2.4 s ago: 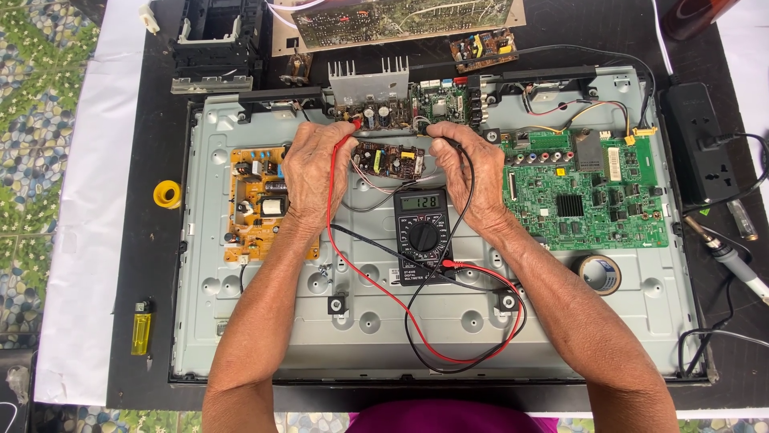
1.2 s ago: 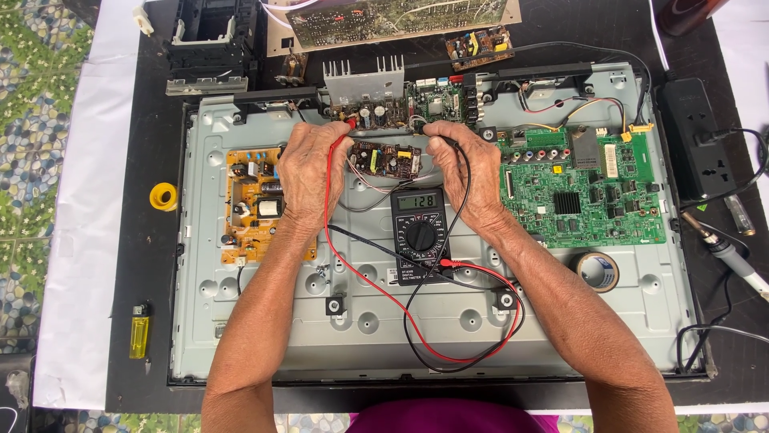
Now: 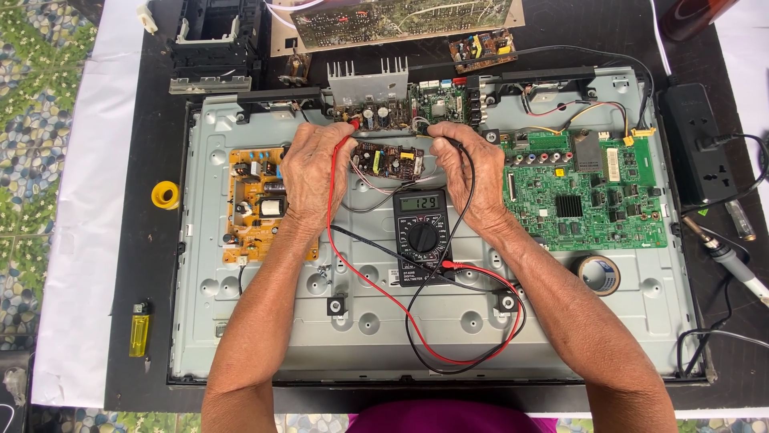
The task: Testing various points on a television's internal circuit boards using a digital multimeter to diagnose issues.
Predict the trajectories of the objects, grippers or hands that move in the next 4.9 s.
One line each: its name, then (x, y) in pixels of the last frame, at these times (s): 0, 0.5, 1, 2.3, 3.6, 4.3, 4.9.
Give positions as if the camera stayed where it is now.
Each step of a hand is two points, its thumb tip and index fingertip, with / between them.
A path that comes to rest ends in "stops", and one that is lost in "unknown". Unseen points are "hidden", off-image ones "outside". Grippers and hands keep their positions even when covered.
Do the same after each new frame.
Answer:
red multimeter probe: (354, 124) (355, 124) (355, 124) (344, 132) (246, 149) (268, 104) (269, 109)
black multimeter probe: (427, 130) (425, 131) (429, 131) (627, 75) (539, 88) stops
left hand: (353, 137)/(353, 128) (354, 136)/(354, 128) (353, 136)/(354, 126) (338, 152)/(336, 136) (239, 165)/(238, 157) (270, 106)/(267, 99) (270, 110)/(266, 105)
right hand: (439, 136)/(432, 127) (437, 140)/(430, 131) (436, 140)/(429, 129) (648, 95)/(650, 75) (543, 85)/(540, 83) stops

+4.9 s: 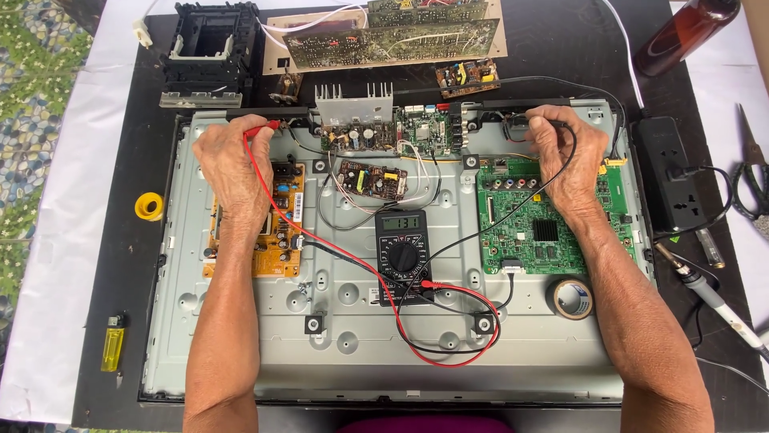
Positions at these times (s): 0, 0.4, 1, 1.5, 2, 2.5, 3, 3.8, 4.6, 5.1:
left hand: (271, 126)/(266, 122) (274, 129)/(270, 124) (269, 133)/(266, 126) (261, 131)/(258, 126) (267, 134)/(265, 130) (270, 134)/(268, 129) (268, 141)/(267, 132) (278, 136)/(274, 127) stops

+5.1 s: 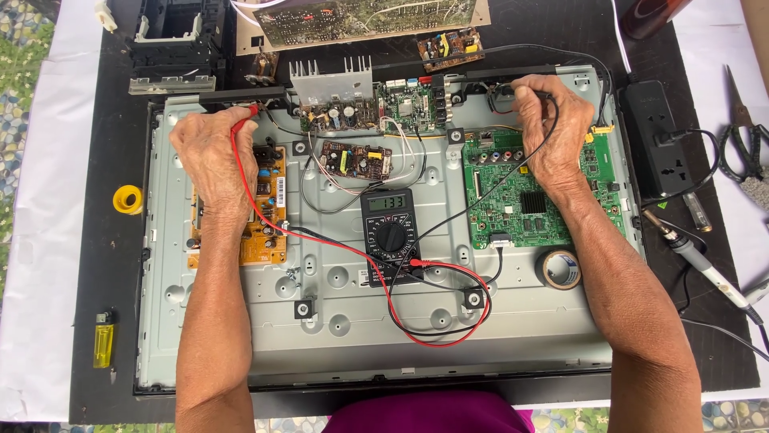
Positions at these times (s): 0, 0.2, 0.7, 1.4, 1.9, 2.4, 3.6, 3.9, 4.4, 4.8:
red multimeter probe: (252, 111) (253, 110) (253, 111) (253, 110) (252, 110) (250, 113) (239, 113) (240, 118) stops
black multimeter probe: (511, 88) (518, 87) (515, 88) (512, 89) (509, 91) (510, 91) (492, 98) stops
left hand: (255, 122)/(252, 112) (255, 123)/(251, 111) (255, 124)/(252, 112) (254, 124)/(251, 112) (254, 124)/(251, 112) (253, 118)/(250, 111) (247, 119)/(243, 112) (241, 124)/(239, 118) (238, 125)/(234, 118) (235, 131)/(231, 119)
right hand: (517, 89)/(518, 87) (524, 86)/(523, 85) (522, 87)/(522, 84) (519, 88)/(519, 86) (516, 92)/(516, 90) (521, 84)/(514, 86) (498, 98)/(496, 92) (500, 98)/(498, 92) (497, 100)/(495, 94) (496, 107)/(499, 96)

